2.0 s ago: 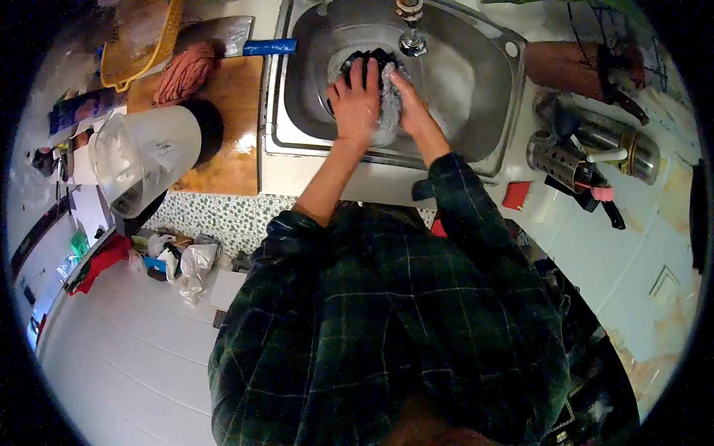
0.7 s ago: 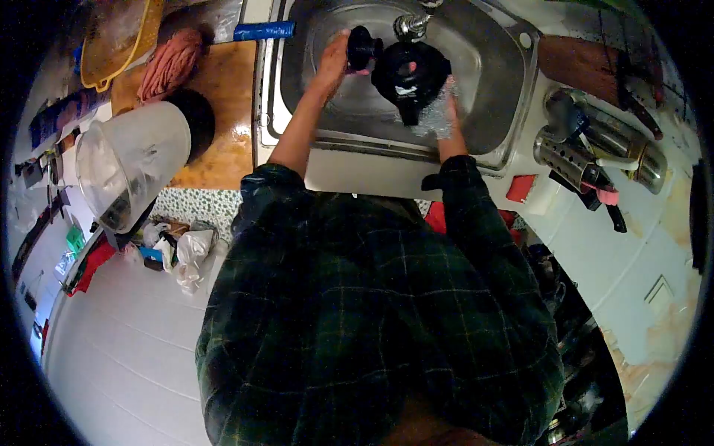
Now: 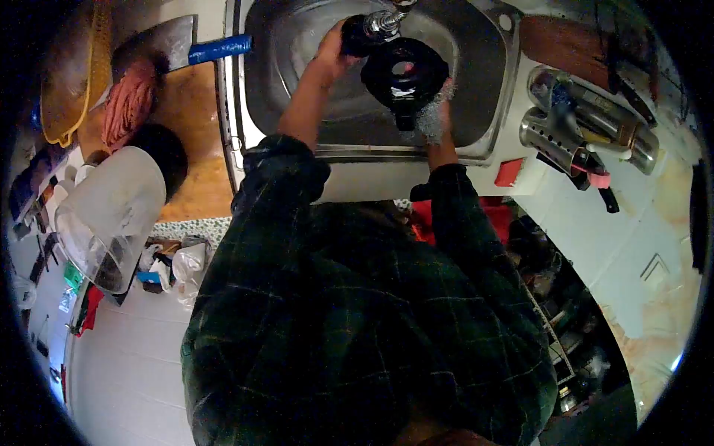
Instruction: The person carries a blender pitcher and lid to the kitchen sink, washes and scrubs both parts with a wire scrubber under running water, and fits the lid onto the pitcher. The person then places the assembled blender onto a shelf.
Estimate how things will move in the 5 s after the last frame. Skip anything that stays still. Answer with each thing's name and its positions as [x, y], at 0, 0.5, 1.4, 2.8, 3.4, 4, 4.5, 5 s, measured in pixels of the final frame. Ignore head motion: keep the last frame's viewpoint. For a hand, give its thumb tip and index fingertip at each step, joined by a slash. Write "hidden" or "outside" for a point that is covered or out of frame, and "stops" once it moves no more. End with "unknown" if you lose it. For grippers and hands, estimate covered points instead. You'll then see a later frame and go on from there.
black blender lid: [404, 75] [354, 52] [338, 52] [333, 47] [336, 56] [320, 52] [327, 49] [332, 53]
small black lid cap: [356, 36] [298, 56] [291, 45] [284, 38] [293, 41] hidden hidden [285, 34]
silver wire scrubber: [432, 116] [386, 88] [392, 51] [390, 38] [378, 30] [340, 60] [355, 58] [420, 68]
chrome faucet spray head: [382, 26] [382, 26] [382, 26] [349, 32] [332, 30] [358, 31] stops
left hand: [345, 22]/[359, 22] [285, 50]/[308, 47] [272, 43]/[290, 27] [267, 35]/[283, 21] [276, 36]/[294, 29] [290, 51]/[303, 54] [319, 45]/[312, 44] [264, 46]/[281, 39]
right hand: [450, 79]/[421, 66] [400, 47]/[381, 46] [375, 50]/[387, 27] [359, 49]/[369, 19] [347, 39]/[366, 14] [333, 52]/[328, 42] [337, 39]/[337, 44] [397, 48]/[407, 28]

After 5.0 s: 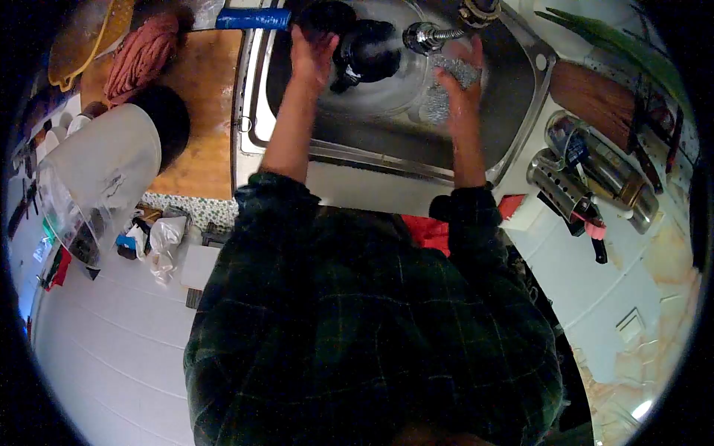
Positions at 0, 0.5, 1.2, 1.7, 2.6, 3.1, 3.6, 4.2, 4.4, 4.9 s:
black blender lid: [369, 52] [381, 52] [368, 59] [366, 58] [317, 49] [321, 64] [362, 117] [386, 166] [379, 186] [355, 176]
small black lid cap: [326, 20] [329, 31] [329, 31] [329, 31] [384, 31] [403, 90] [405, 160] [449, 202] [426, 212] [410, 211]
silver wire scrubber: [446, 87] [441, 51] [428, 59] [443, 52] [451, 105] stops
chrome faucet spray head: [422, 38] [431, 36] [396, 47] [415, 53] [435, 40] stops
left hand: [297, 28]/[316, 25] [359, 41]/[354, 45] [373, 95]/[385, 87] [369, 93]/[383, 83] [315, 80]/[303, 60] [307, 81]/[299, 64] [328, 124]/[337, 104] [361, 168]/[365, 127] [350, 170]/[357, 133] [346, 171]/[342, 132]
right hand: [438, 64]/[451, 47] [418, 47]/[433, 34] [414, 42]/[425, 31] [421, 49]/[433, 38] [360, 43]/[361, 34] [402, 87]/[409, 72] [394, 151]/[409, 117] [451, 183]/[444, 161] [428, 192]/[416, 178] [395, 196]/[411, 154]

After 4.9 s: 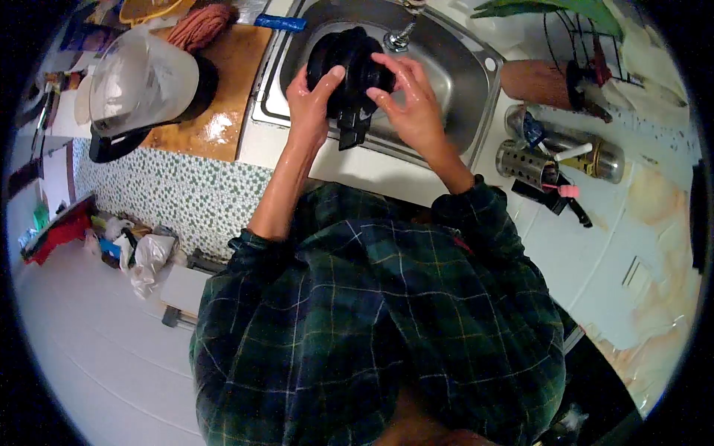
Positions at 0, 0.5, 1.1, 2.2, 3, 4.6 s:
black blender lid: [345, 76] [430, 142] [489, 183] [484, 179] stops
small black lid cap: [378, 76] [455, 156] [507, 187] hidden hidden hidden
clear blender pitcher with black handle: [147, 87] [147, 87] [147, 87] [147, 87] [147, 87] [312, 138]
clear plastic basin: [355, 78] [355, 78] [355, 78] [355, 78] [370, 87] [468, 96]
left hand: [339, 71]/[338, 60] [390, 66]/[375, 43] [401, 56]/[398, 34] outside [111, 170]/[91, 164] [309, 165]/[284, 151]
right hand: [371, 96]/[378, 61] [442, 164]/[461, 148] [495, 186]/[512, 182] [377, 54]/[391, 40] [411, 107]/[412, 107] [576, 98]/[550, 51]

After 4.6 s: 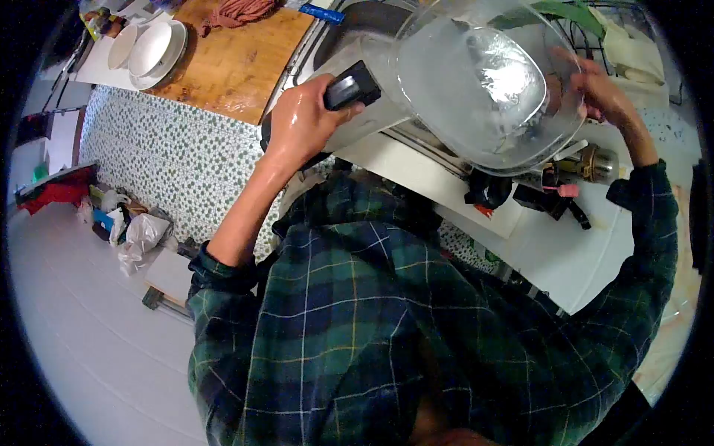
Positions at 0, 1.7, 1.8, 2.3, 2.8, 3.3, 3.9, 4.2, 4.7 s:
silver wire scrubber: [444, 123] [444, 123] [444, 123] [444, 123] [444, 123] [429, 118] [437, 82] outside [222, 53]
clear blender pitcher with black handle: [357, 98] [369, 93] [362, 92] [342, 89] [364, 79] [339, 58] [269, 13] [245, 28] [236, 57]
clear plastic basin: [491, 84] [478, 56] [484, 67] [445, 103] [381, 64] [381, 64] [381, 64] hidden hidden
left hand: [360, 109]/[336, 96] [379, 74]/[363, 64] [376, 73]/[361, 64] [338, 86]/[325, 73] [369, 77]/[352, 65] [313, 63]/[289, 53] [216, 30]/[206, 29] [191, 59]/[186, 57] [185, 99]/[177, 92]
right hand: [576, 85]/[555, 53] [587, 42]/[575, 23] [587, 58]/[577, 39] [475, 122]/[476, 114] [427, 116]/[434, 107] [425, 104]/[427, 105] [445, 75]/[441, 66] outside [239, 53]/[234, 54]

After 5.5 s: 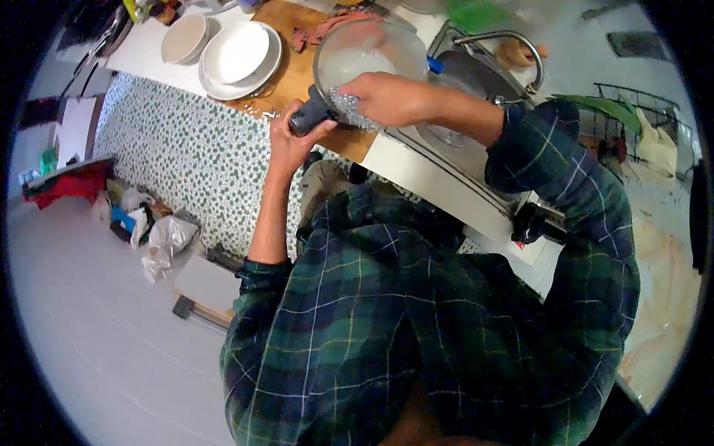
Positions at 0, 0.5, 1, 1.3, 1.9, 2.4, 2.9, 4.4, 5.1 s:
silver wire scrubber: [351, 108] [301, 48] [355, 109] [355, 30] [429, 70] [385, 32] [454, 106] [444, 39] [439, 116]
clear blender pitcher with black handle: [363, 69] [352, 73] [352, 73] [354, 76] [356, 73] [362, 70] [367, 75] [382, 74] [377, 80]
left hand: [333, 123]/[311, 121] [333, 123]/[316, 114] [325, 122]/[312, 110] [325, 125]/[315, 109] [328, 121]/[316, 109] [333, 120]/[318, 110] [326, 120]/[308, 100] [355, 69]/[327, 34] [339, 81]/[319, 45]
right hand: [350, 104]/[345, 103] [342, 61]/[330, 61] [386, 115]/[369, 108] [412, 68]/[396, 63] [454, 91]/[452, 70] [397, 40]/[398, 19] [458, 118]/[468, 104] [405, 41]/[379, 39] [403, 108]/[390, 96]

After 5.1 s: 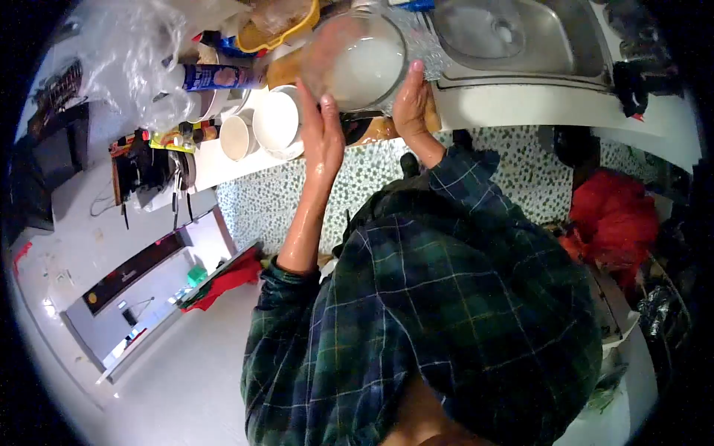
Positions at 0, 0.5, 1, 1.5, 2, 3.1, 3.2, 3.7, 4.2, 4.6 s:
silver wire scrubber: [419, 50] [415, 39] [261, 165] [328, 54] [357, 70] [335, 46] [356, 33] [361, 52] [346, 43] [401, 31]
clear blender pitcher with black handle: [357, 67] [345, 68] [271, 122] [368, 42] [354, 49] [295, 85] [305, 77] [338, 56] [358, 53] [369, 46]
left hand: [328, 95]/[299, 82] [346, 97]/[308, 77] [248, 166]/[267, 135] [309, 47]/[323, 38] [347, 70]/[359, 62] [328, 70]/[254, 62] [325, 78]/[261, 62] [390, 110]/[354, 100] [400, 108]/[389, 98] [397, 103]/[388, 98]
right hand: [409, 64]/[398, 62] [396, 60]/[405, 45] [274, 192]/[247, 157] outside outside [361, 51]/[341, 22] [360, 17]/outside [365, 45]/[355, 47] [344, 55]/[347, 57] [410, 31]/[406, 35]

